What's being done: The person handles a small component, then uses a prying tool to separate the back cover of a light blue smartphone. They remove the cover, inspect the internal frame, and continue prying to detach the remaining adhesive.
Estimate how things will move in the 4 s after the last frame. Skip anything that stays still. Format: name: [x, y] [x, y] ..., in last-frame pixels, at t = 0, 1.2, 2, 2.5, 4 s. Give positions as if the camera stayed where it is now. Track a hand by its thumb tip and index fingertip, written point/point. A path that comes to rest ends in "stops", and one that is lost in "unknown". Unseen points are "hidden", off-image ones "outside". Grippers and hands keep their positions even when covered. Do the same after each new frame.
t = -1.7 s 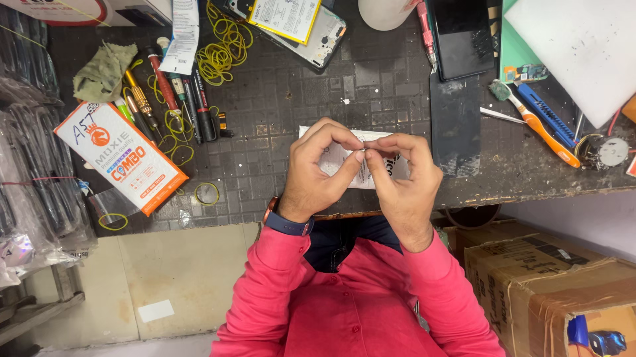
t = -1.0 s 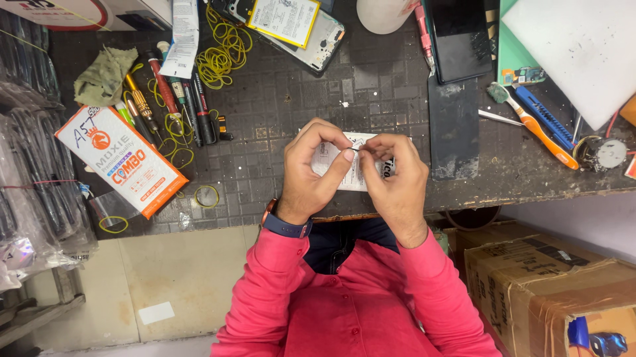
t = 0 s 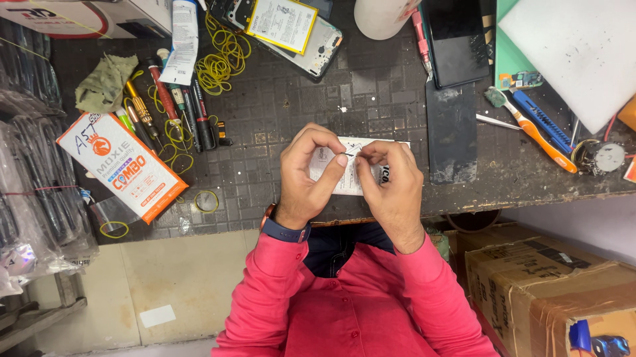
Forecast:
small thin black component: [350, 155] [304, 150] hidden hidden hidden
white Ticon packet: [352, 167] [352, 167] [352, 167] [365, 178] [374, 171]
silver and black phone midframe: [298, 39] [298, 39] [298, 39] [298, 39] [288, 23]
left hand: [344, 155]/[338, 150] [299, 156]/[293, 150] [155, 155]/[126, 149] [277, 142]/[266, 129] [326, 156]/[320, 138]
right hand: [360, 158]/[368, 149] [362, 159]/[369, 152] [362, 159]/[368, 152] [374, 164]/[380, 158] [289, 55]/outside

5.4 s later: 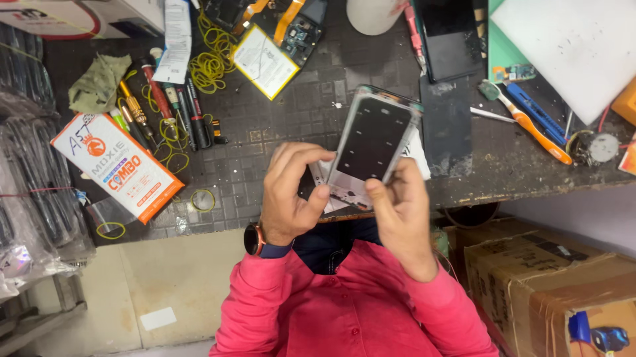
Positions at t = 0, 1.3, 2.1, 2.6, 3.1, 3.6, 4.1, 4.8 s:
silver and black phone midframe: [371, 149] [356, 155] [352, 155] [350, 147] [349, 154] [348, 152] stops
black phone display panel: [446, 127] [479, 153] [608, 78] stops
metal tweezers: [493, 116] [493, 116] [492, 117] [587, 143] [520, 149] [458, 144] [450, 126] [425, 126]
left hand: [332, 177]/[320, 150] [356, 159]/[346, 155] [352, 156]/[345, 150] [349, 146]/[343, 143] [349, 152]/[339, 151] [346, 152]/[336, 148] [350, 147]/[344, 129] [345, 144]/[339, 127]
right hand: [371, 180]/[377, 168] [484, 177]/[485, 162] [499, 130]/[502, 127] [538, 146]/[538, 147] [460, 140]/[462, 130] [417, 141]/[416, 132] [422, 138]/[410, 136] [418, 135]/[413, 131]

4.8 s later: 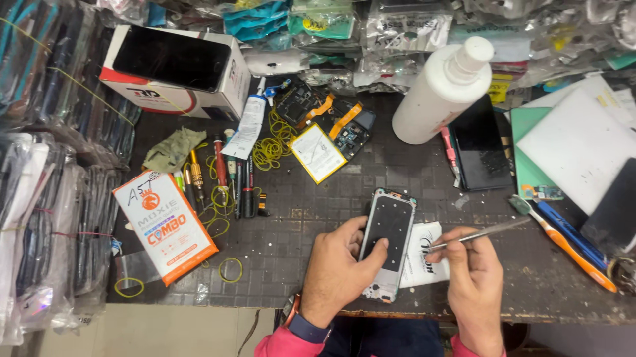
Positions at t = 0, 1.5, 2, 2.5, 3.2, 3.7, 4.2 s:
silver and black phone midframe: [386, 245] [394, 254] stops
metal tweezers: [477, 234] [504, 250] [505, 252] [507, 255] [472, 262] [463, 270] [468, 272]
left hand: [383, 241]/[376, 224] [382, 246]/[379, 227] [382, 245]/[379, 228] [386, 249]/[380, 226] [387, 254]/[381, 229] stops
right hand: [451, 241]/[446, 236] [480, 251]/[472, 236] [480, 252]/[471, 237] [472, 252]/[468, 243] [438, 256]/[440, 253] [430, 258]/[438, 256] [431, 258]/[438, 258]

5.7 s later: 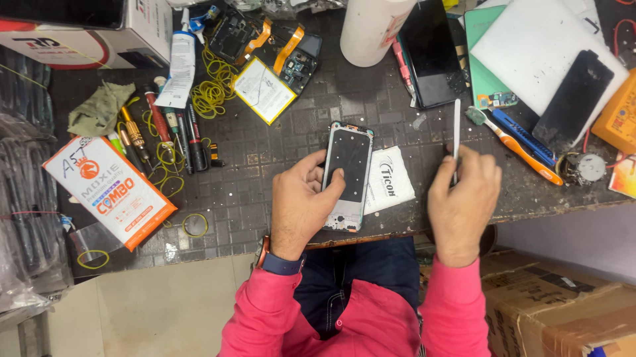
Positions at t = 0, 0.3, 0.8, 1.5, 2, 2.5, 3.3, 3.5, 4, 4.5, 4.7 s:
silver and black phone midframe: [348, 177] [347, 176] [348, 178] [344, 177] [335, 169] [338, 158] stops
metal tweezers: [456, 142] [465, 157] stops
light blue Vivo smartphone: [433, 55] [433, 55] [432, 53] [488, 69] [472, 106] [385, 170] [383, 193] [385, 195] [391, 201] [371, 222] [348, 205]
left hand: [340, 172]/[333, 152] [341, 173]/[335, 153] [341, 175]/[334, 154] [338, 174]/[329, 153] [333, 177]/[309, 142] [343, 193]/[342, 166] [339, 207]/[351, 191] [341, 217]/[353, 192] [356, 232]/[359, 200] [354, 254]/[377, 164] [339, 238]/[355, 157]
right hand: [448, 157]/[453, 147] [456, 134]/[480, 127] [418, 102]/[464, 54] [502, 110]/[485, 80] [547, 156]/[466, 121] [468, 197]/[376, 178] [452, 208]/[373, 198] [457, 209]/[374, 202] [462, 213]/[378, 208] [436, 220]/[367, 237] [422, 234]/[389, 213]

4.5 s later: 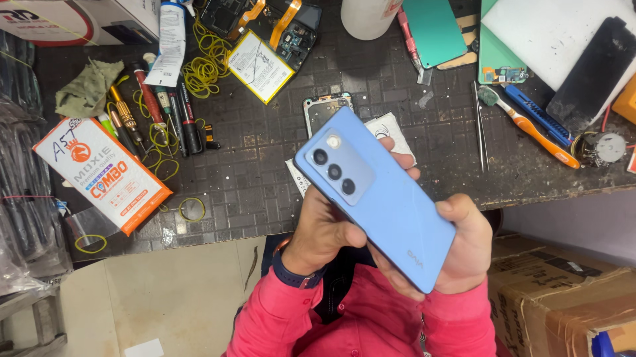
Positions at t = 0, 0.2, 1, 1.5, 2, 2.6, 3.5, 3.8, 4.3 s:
light blue Vivo smartphone: [376, 200] [351, 182] [348, 175] [357, 175] stops
left hand: [355, 234]/[383, 139] [340, 217]/[359, 132] [358, 216]/[354, 135] [371, 214]/[355, 137] [376, 212]/[355, 136] [384, 219]/[356, 138] [383, 225]/[354, 141] [383, 227]/[357, 143] [386, 230]/[359, 147]
right hand: [446, 198]/[372, 216] [431, 213]/[395, 192] [402, 257]/[402, 210] [400, 256]/[404, 217] [399, 251]/[411, 220] [397, 241]/[420, 223] [399, 230]/[424, 238] [399, 229]/[422, 241] [397, 228]/[423, 246]

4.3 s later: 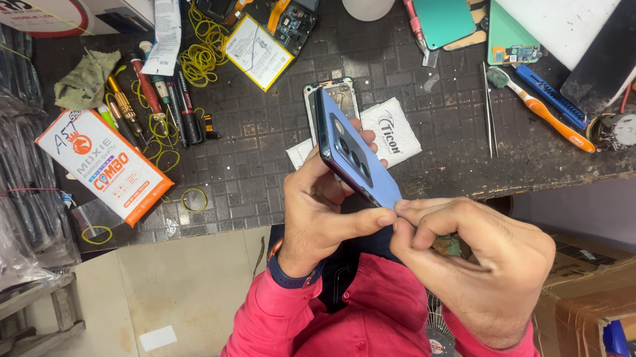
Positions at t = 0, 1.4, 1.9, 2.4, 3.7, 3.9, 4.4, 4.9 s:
silver and black phone midframe: [338, 112] [338, 112] [338, 112] [338, 112] [335, 132] [333, 132] [348, 119] [338, 124]
light blue Vivo smartphone: [360, 161] [342, 218] [348, 218] [400, 182] outside outside [439, 5] [439, 5]
left hand: [388, 218]/[361, 133] [320, 288]/[371, 159] [310, 282]/[385, 166] [412, 245]/[396, 146] [361, 153]/[307, 116] [367, 158]/[304, 112] [367, 153]/[324, 120] [342, 136]/[319, 127]
right hand: [399, 216]/[426, 234] [377, 308]/[436, 218] [370, 317]/[431, 224] [403, 242]/[434, 213] outside outside [493, 108]/[507, 86] [381, 198]/[399, 161]

